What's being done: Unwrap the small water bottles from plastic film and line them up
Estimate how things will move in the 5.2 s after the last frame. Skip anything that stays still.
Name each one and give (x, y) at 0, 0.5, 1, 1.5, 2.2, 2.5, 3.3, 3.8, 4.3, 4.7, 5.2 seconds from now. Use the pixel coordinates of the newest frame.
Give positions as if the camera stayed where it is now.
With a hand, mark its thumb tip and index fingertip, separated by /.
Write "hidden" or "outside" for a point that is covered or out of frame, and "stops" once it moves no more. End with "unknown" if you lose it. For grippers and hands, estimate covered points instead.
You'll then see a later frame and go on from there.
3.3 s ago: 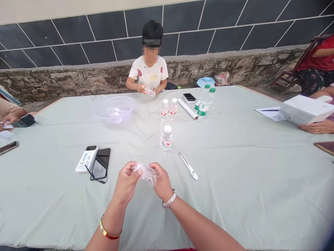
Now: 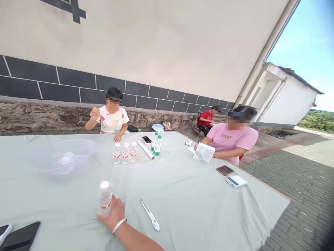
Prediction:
small water bottle with red label: hidden hidden (105, 250) (108, 243) (104, 240) (105, 240) (103, 242) (95, 242) (99, 244) (101, 235) (96, 236)
white utility knife: (150, 215) (150, 215) (150, 215) (142, 213) outside outside (134, 231) stops
clear plastic film: hidden hidden (102, 249) (106, 243) (104, 243) (105, 245) (104, 245) (97, 241) (104, 232) (107, 225) (102, 229)

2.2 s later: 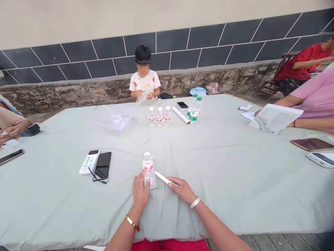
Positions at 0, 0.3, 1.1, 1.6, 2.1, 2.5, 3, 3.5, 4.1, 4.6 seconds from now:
small water bottle with red label: (149, 170) (150, 171) (149, 171) (144, 170) (146, 171) (147, 167) (144, 167) (141, 170) (138, 170) (123, 172)
white utility knife: (165, 180) (170, 196) (172, 163) stops
clear plastic film: (150, 174) (150, 174) (150, 174) (145, 171) (149, 168) (150, 164) (148, 166) (145, 166) (145, 174) (143, 171)
left hand: (148, 179)/(146, 169) (147, 179)/(146, 169) (145, 178)/(146, 170) (146, 177)/(139, 170) (140, 177)/(139, 171) (145, 178)/(140, 167) (139, 173)/(136, 171) (142, 171)/(137, 167) (140, 172)/(133, 165) (128, 172)/(118, 165)
right hand: (169, 182)/(164, 178) (178, 197)/(172, 196) (161, 169)/(159, 164) (147, 159)/(148, 158) (157, 155)/(158, 161) (157, 153)/(157, 158) (156, 162)/(156, 166) (150, 168)/(155, 161) (151, 166)/(151, 156) (148, 188)/(147, 176)

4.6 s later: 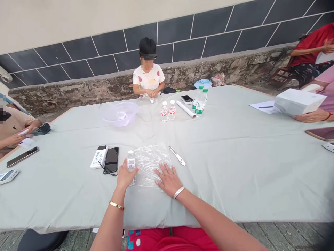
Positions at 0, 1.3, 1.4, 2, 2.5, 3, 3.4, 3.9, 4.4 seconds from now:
small water bottle with red label: (131, 166) (152, 175) (158, 171) (161, 141) (162, 141) (162, 141) (162, 141) (158, 130) hidden
clear plastic film: (150, 165) (165, 163) (151, 167) (154, 180) (145, 186) (148, 170) (144, 167) (147, 166) (141, 158)
left hand: (135, 165)/(126, 159) (144, 179)/(139, 164) (137, 178)/(137, 172) (132, 194)/(136, 188) (130, 162)/(127, 163) (140, 165)/(140, 169) (143, 166)/(141, 165) (147, 164)/(143, 164) (140, 157)/(139, 157)
right hand: (156, 180)/(154, 169) (152, 181)/(149, 168) (158, 177)/(154, 165) (157, 148)/(163, 138) (145, 192)/(144, 188) (152, 164)/(153, 163) (152, 174)/(146, 163) (156, 137)/(161, 133) unknown

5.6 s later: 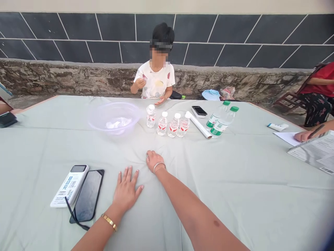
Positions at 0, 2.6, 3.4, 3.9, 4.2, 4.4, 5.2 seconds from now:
small water bottle with red label: (151, 116) hidden (161, 238) (162, 237) (161, 237) (161, 240) (157, 249)
white utility knife: (183, 192) (183, 192) (181, 189) (165, 187) outside (197, 212) (195, 208)
clear plastic film: (151, 116) hidden (159, 222) (159, 223) (159, 222) (159, 224) (155, 229)

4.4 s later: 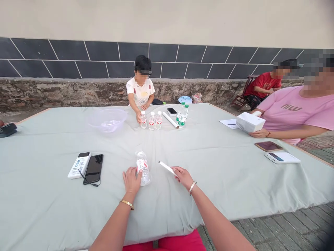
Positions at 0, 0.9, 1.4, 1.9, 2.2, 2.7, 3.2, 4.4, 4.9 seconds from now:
small water bottle with red label: (143, 169) (140, 170) (138, 170) (138, 171) (139, 171) (138, 171) (132, 168) (123, 169) (126, 168)
clear plastic film: (144, 172) (141, 173) (139, 175) (142, 176) (144, 177) (143, 178) (137, 177) (140, 165) (140, 165)
left hand: (139, 170)/(138, 170) (142, 170)/(138, 165) (138, 171)/(134, 162) unknown
right hand: (173, 171)/(169, 171) (153, 173)/(152, 165) (147, 173)/(149, 165) (158, 170)/(153, 165) (144, 158)/(142, 154) (145, 158)/(145, 150) (137, 178)/(137, 168) (121, 182)/(120, 172) (121, 171)/(128, 162)

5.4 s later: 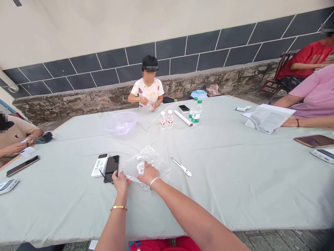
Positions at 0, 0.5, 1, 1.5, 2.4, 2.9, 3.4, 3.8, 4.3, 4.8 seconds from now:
small water bottle with red label: (141, 169) (155, 171) (164, 153) (165, 152) (164, 151) (164, 151) (165, 152) (160, 138) (160, 125) (160, 123)
clear plastic film: (150, 165) (139, 172) (135, 171) (135, 173) (134, 181) (145, 175) (143, 178) (145, 174) (136, 146) (135, 139)
left hand: (123, 169)/(118, 170) (129, 181)/(126, 173) (116, 192)/(119, 182) (119, 188)/(120, 188) (124, 169)/(124, 170) (146, 170)/(147, 169) (142, 170)/(142, 173) (145, 168)/(146, 173) (137, 143)/(135, 146) (136, 140)/(135, 142)
right hand: (138, 174)/(145, 161) (152, 174)/(155, 160) (161, 158)/(167, 146) (163, 163)/(163, 154) (144, 195)/(144, 195) (148, 181)/(144, 180) (163, 161)/(167, 152) (157, 146)/(162, 140) (157, 132)/(164, 128) (158, 129)/(164, 126)

